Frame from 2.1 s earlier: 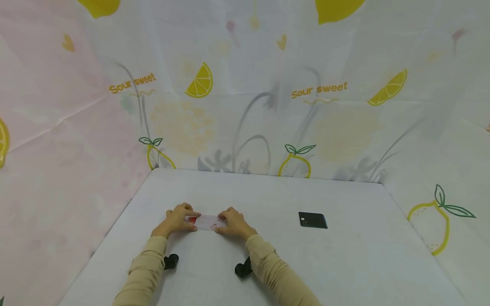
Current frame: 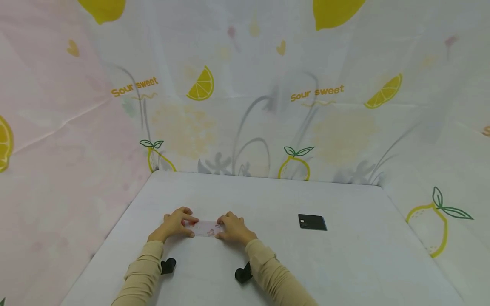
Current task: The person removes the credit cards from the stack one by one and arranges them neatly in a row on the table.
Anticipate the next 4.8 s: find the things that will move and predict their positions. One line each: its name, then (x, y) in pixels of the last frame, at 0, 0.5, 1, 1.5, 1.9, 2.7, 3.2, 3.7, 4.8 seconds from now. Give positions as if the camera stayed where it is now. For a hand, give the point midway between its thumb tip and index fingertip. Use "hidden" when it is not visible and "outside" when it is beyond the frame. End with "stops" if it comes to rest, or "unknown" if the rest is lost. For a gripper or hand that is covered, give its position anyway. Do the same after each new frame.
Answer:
left hand: (191, 229) (192, 229) (191, 229) (194, 222) (201, 215) (212, 216) (223, 214) (234, 211) (255, 204)
right hand: (212, 232) (213, 231) (212, 230) (214, 223) (219, 218) (236, 215) (248, 212) (260, 209) (293, 208)

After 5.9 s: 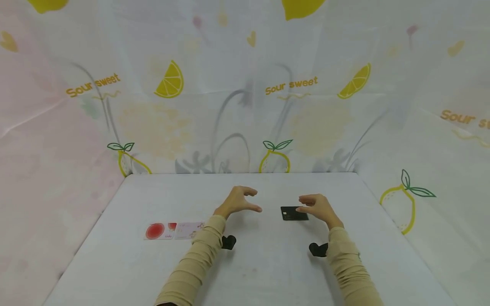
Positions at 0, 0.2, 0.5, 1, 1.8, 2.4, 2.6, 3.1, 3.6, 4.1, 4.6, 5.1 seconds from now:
black credit card: (295, 213) (295, 213) (295, 213) (295, 213) (294, 215) (294, 215) (294, 214) (295, 214) (295, 212) (290, 213) (280, 213) (268, 214)
left hand: (256, 202) (259, 201) (265, 203) (273, 209) (279, 216) (281, 216) (282, 215) (282, 215) (282, 213) (278, 213) (268, 213) (255, 213)
right hand: (295, 204) (296, 205) (298, 206) (298, 210) (298, 216) (298, 216) (299, 216) (299, 216) (298, 213) (294, 216) (285, 215) (273, 216)

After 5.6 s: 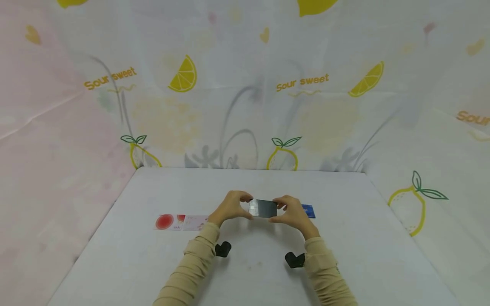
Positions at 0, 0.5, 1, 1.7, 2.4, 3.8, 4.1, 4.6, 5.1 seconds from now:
black credit card: (263, 208) (250, 212) (240, 217) (232, 221) (230, 222) (227, 223) stops
left hand: (249, 209) (237, 212) (226, 218) (218, 223) (215, 223) (210, 225) stops
right hand: (266, 212) (252, 214) (243, 220) (236, 224) (235, 224) (229, 227) (227, 227) (228, 226) (230, 225)

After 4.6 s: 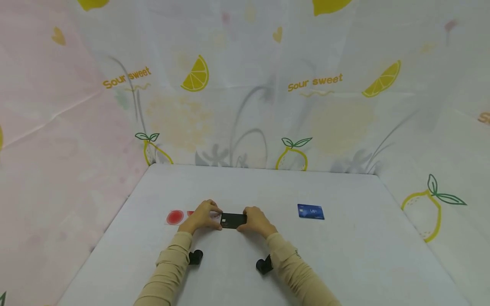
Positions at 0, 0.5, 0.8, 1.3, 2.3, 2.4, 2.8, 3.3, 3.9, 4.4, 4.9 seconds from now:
left hand: (217, 222) (217, 221) (217, 222) (217, 222) (217, 222) (218, 223) (219, 218) (235, 204) (252, 202) (264, 200) (274, 201)
right hand: (236, 224) (239, 223) (239, 223) (239, 223) (239, 224) (240, 222) (244, 215) (252, 206) (266, 201) (276, 198) (289, 198)

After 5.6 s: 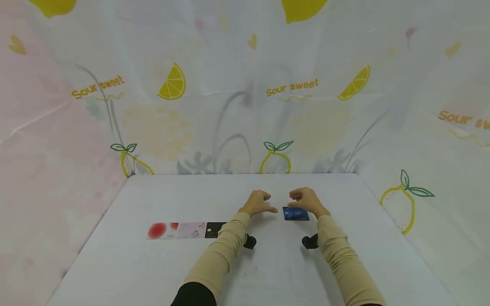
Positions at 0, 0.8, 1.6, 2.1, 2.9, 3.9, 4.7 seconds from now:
blue VIP card: (296, 213) (296, 213) (294, 212) (295, 213) (295, 212) (285, 213) (276, 216)
left hand: (270, 205) (281, 210) (283, 214) (284, 214) (283, 216) (272, 214) (261, 216)
right hand: (285, 200) (295, 207) (296, 215) (297, 214) (300, 214) (291, 215) (281, 218)

